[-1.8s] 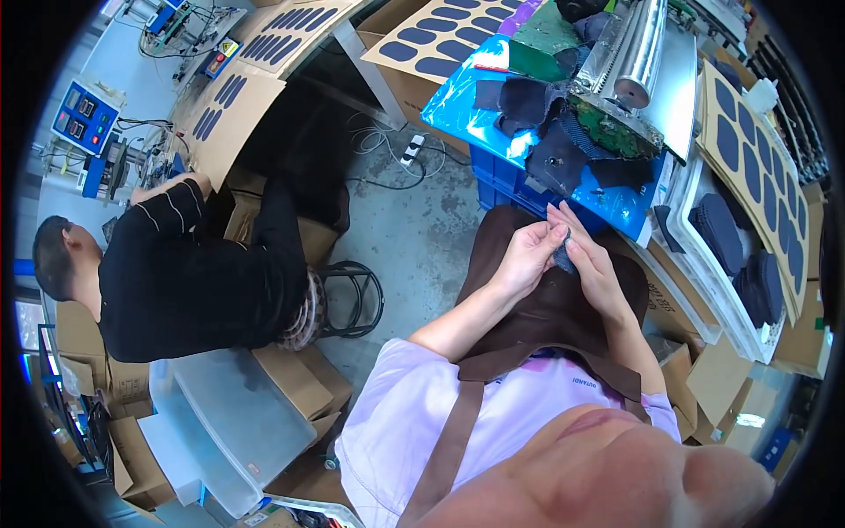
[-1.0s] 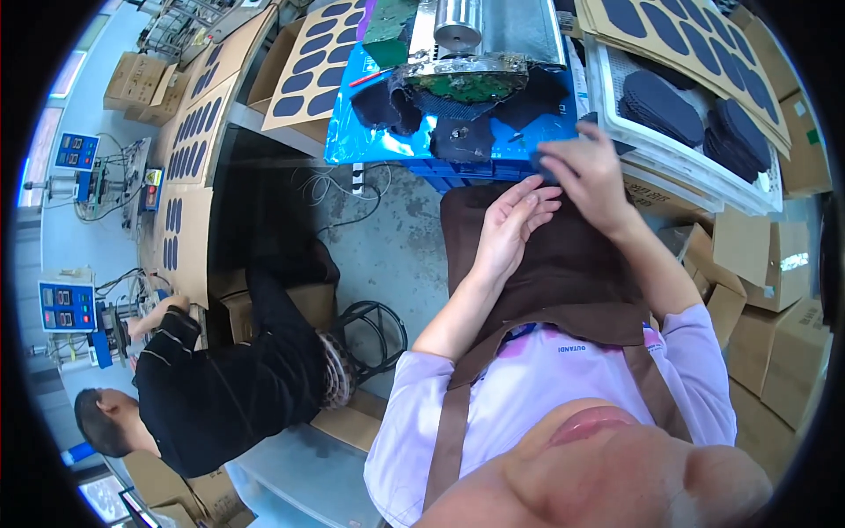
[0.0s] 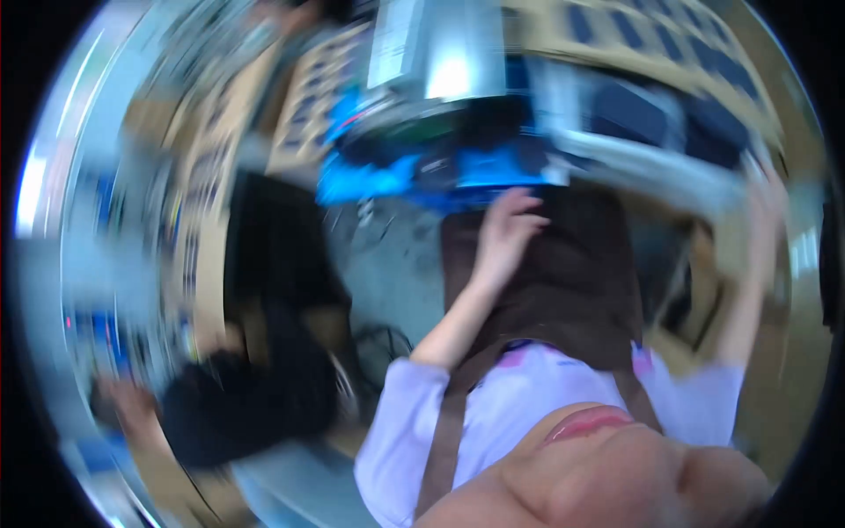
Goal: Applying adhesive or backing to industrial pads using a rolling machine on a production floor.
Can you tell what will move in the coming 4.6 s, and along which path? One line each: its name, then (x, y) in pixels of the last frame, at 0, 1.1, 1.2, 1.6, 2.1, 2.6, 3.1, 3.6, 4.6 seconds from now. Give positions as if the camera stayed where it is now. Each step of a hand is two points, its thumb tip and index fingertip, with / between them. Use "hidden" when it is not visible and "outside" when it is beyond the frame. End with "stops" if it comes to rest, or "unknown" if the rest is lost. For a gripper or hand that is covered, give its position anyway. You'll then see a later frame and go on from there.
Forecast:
small dark jar with round white top: hidden hidden hidden hidden hidden (754, 124) (462, 200) (441, 228) (449, 215)
left hand: (531, 224)/(522, 192) (521, 225)/(512, 196) (505, 224)/(500, 200) (497, 222)/(491, 202) (525, 219)/(520, 193) (530, 215)/(527, 185) (436, 229)/(428, 196) (443, 256)/(448, 229) (442, 240)/(452, 207)
right hand: (746, 181)/(747, 163) (724, 152)/(730, 135) (736, 153)/(745, 138) (754, 174)/(761, 163) (761, 161)/(767, 155) (765, 135)/(761, 114) (489, 209)/(451, 180) (455, 247)/(432, 212) (458, 234)/(443, 200)

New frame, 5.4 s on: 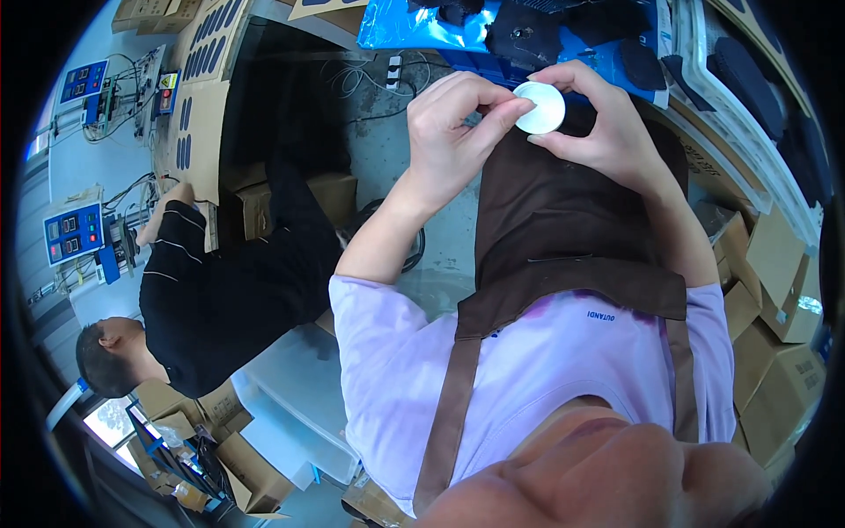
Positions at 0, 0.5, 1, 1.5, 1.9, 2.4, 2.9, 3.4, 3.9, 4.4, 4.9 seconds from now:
small dark jar with round white top: (539, 108) (543, 107) (548, 112) (543, 109) (520, 82) (495, 81) (489, 90) (480, 101) (492, 90) (487, 109) (497, 103)
left hand: (502, 114)/(512, 93) (514, 121)/(551, 107) (534, 120)/(555, 99) (499, 99)/(502, 85) (491, 84)/(494, 65) (499, 97)/(496, 75) (463, 92)/(455, 79) (448, 92)/(447, 82) (518, 141)/(498, 94) (488, 147)/(475, 98) (517, 146)/(497, 110)
right hand: (544, 141)/(536, 89) (546, 138)/(542, 87) (556, 132)/(551, 89) (549, 134)/(546, 86) (511, 101)/(519, 59) (480, 95)/(478, 60) (472, 105)/(476, 66) (468, 124)/(462, 82) (478, 122)/(466, 75) (483, 126)/(465, 86) (491, 131)/(474, 89)

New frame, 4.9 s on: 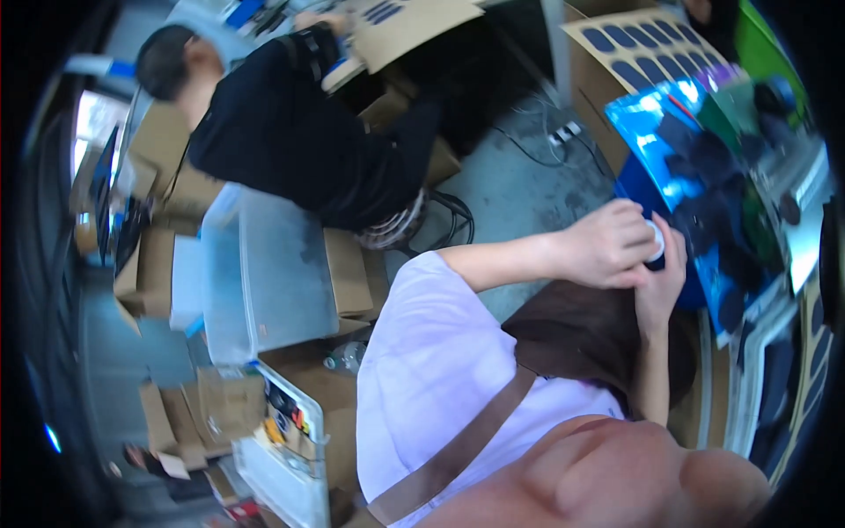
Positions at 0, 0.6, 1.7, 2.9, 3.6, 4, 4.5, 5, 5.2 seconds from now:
small dark jar with round white top: (652, 242) (646, 236) (644, 225) (612, 225) (618, 234) (627, 237) (633, 237) stops
left hand: (645, 278)/(654, 247) (598, 168)/(605, 160) (594, 162)/(591, 158) (583, 230)/(610, 214) (593, 244)/(625, 239) (596, 247)/(632, 242) (601, 205)/(608, 188) (592, 172)/(595, 156) (582, 168)/(590, 168)
right hand: (631, 252)/(650, 220) (625, 242)/(653, 212) (622, 235)/(657, 203) (591, 239)/(619, 201) (608, 243)/(623, 213) (615, 244)/(634, 218) (613, 244)/(641, 217) stops

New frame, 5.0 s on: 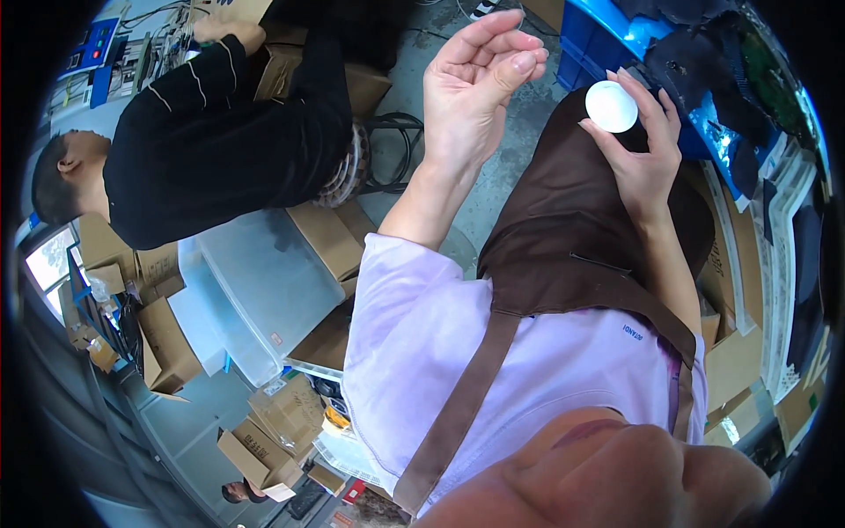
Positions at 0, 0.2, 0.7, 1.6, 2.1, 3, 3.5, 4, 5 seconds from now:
small dark jar with round white top: (611, 107) (610, 107) (673, 187) (786, 369) hidden hidden hidden hidden hidden
left hand: (522, 44)/(519, 22) (505, 44)/(518, 39) (473, 50)/(466, 45) (473, 42)/(484, 42) (500, 43)/(500, 34) (347, 291)/(322, 299) (348, 396)/(342, 406) (341, 397)/(337, 407) (347, 404)/(338, 418)
right hand: (586, 121)/(611, 79) (586, 121)/(610, 78) (640, 209)/(690, 157) (785, 363)/(794, 367) (790, 391)/(796, 389) (619, 172)/(607, 153) (595, 99)/(575, 79) (650, 73)/(635, 59) (663, 63)/(650, 53)

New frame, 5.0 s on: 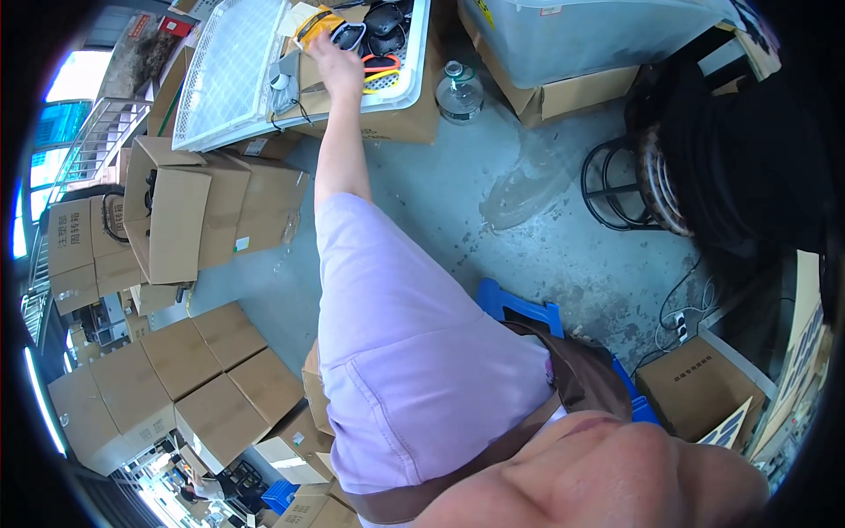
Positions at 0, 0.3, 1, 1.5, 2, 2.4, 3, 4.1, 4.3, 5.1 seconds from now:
dark navy mesh fabric piece: hidden hidden hidden hidden (408, 11) (691, 441) outside outside outside (553, 523)
left hand: (345, 52)/(319, 34) (388, 59)/(378, 17) (379, 53)/(369, 21) (355, 52)/(326, 23) (397, 3)/outside (687, 439)/(747, 414) outside outside outside/(587, 526) (557, 518)/outside
right hand: (600, 453)/(608, 446) (600, 455)/(606, 448) (593, 458)/(601, 450) (596, 455)/(603, 448) (616, 436)/(626, 431) (649, 469)/(670, 446) outside outside outside outside/(554, 521)

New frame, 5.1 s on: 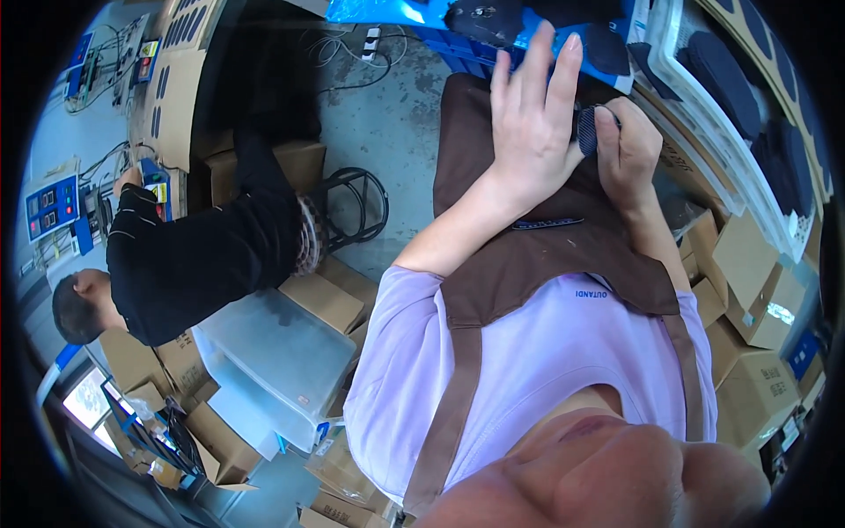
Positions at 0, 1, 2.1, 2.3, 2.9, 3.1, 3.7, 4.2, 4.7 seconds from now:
dark navy mesh fabric piece: (589, 129) (646, 86) (601, 169) (624, 144) (615, 170) (614, 145) (670, 107) (607, 106) (583, 104)
left hand: (585, 109)/(580, 44) (606, 138)/(580, 59) (547, 133)/(618, 168) (576, 173)/(629, 159) (531, 128)/(619, 94) (577, 202)/(623, 99) (521, 108)/(621, 64) (582, 116)/(629, 111) (593, 107)/(602, 111)
right hand: (594, 107)/(589, 120) (676, 69)/(649, 66) (605, 154)/(601, 147) (641, 134)/(624, 126) (622, 149)/(625, 140) (619, 134)/(613, 142) (674, 84)/(655, 79) (616, 96)/(605, 97) (599, 124)/(577, 88)

